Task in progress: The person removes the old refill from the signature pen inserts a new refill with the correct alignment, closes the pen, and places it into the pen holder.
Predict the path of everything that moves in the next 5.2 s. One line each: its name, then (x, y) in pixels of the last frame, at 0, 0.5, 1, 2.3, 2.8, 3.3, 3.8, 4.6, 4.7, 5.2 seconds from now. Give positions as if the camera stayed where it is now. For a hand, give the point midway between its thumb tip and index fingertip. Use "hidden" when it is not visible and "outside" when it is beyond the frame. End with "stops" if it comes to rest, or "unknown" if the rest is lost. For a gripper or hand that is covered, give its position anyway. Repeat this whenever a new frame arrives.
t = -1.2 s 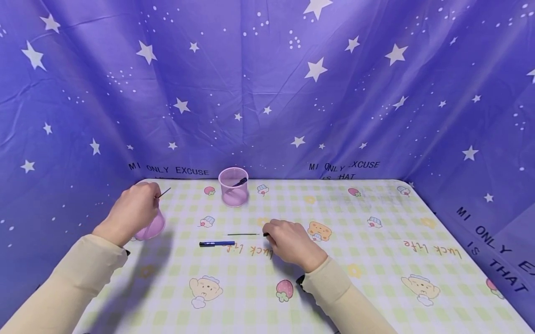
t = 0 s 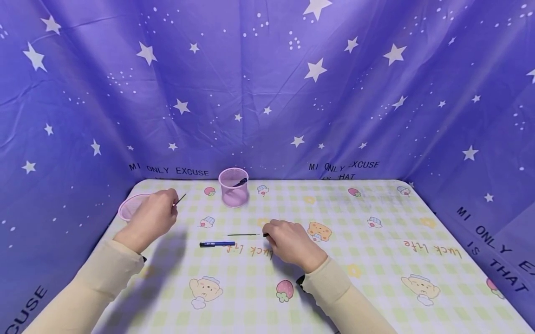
thin pen refill: (178, 201) (185, 207) (191, 211) (211, 218) (215, 219) (218, 223) (225, 232) (236, 236) (237, 236) (239, 233)
left hand: (178, 208) (186, 212) (193, 217) (214, 223) (222, 216) (225, 217) (231, 224) (235, 234) stops

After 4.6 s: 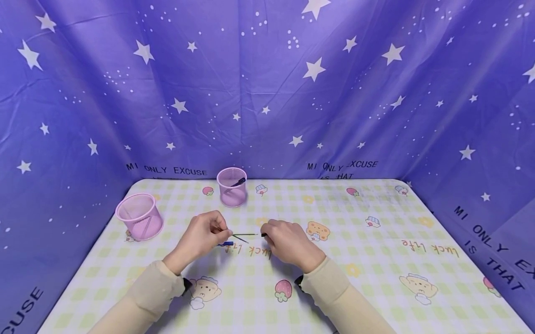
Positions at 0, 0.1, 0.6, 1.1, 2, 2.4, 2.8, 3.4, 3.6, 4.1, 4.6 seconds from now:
thin pen refill: (234, 236) (235, 236) (237, 233) (242, 233) (245, 233) (248, 235) (250, 235) stops
left hand: (233, 234) (234, 234) (236, 233) (239, 233) (243, 233) (248, 237) (249, 238) (253, 239) stops

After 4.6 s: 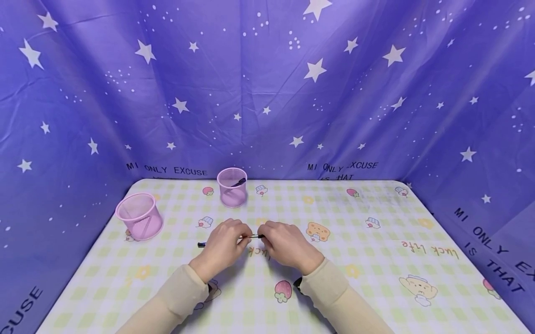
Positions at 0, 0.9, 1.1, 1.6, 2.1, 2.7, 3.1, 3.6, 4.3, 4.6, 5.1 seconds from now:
left hand: (256, 239) (260, 236) (260, 237) (262, 236) (256, 238) (251, 239) (252, 239) (251, 239) (245, 236) (237, 236) (233, 239)

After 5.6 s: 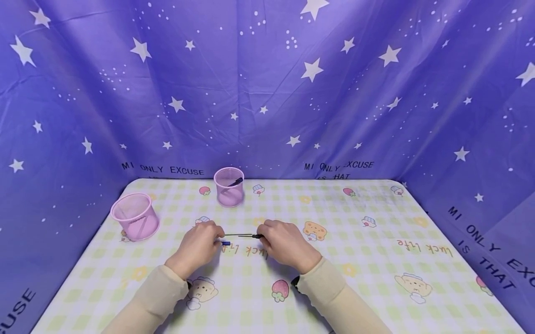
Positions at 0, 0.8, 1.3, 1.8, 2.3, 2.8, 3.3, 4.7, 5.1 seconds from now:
blue pen barrel: (225, 243) (222, 243) (222, 244) (222, 244) (222, 240) (224, 231) (226, 231) (234, 235) (237, 236)
left hand: (226, 241) (223, 242) (223, 247) (225, 247) (225, 244) (225, 234) (227, 234) (237, 237) (240, 239)

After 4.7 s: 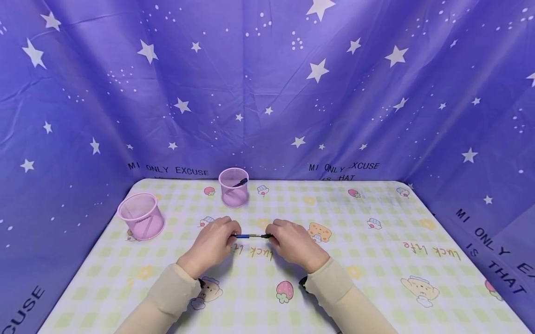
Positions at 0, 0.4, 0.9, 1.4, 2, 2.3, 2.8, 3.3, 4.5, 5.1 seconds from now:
blue pen barrel: (239, 236) (242, 237) (244, 237) (247, 239) (251, 238) stops
left hand: (242, 238) (245, 239) (246, 240) (250, 241) (253, 240) (254, 240) (254, 240) (255, 241) (254, 242) (258, 244)

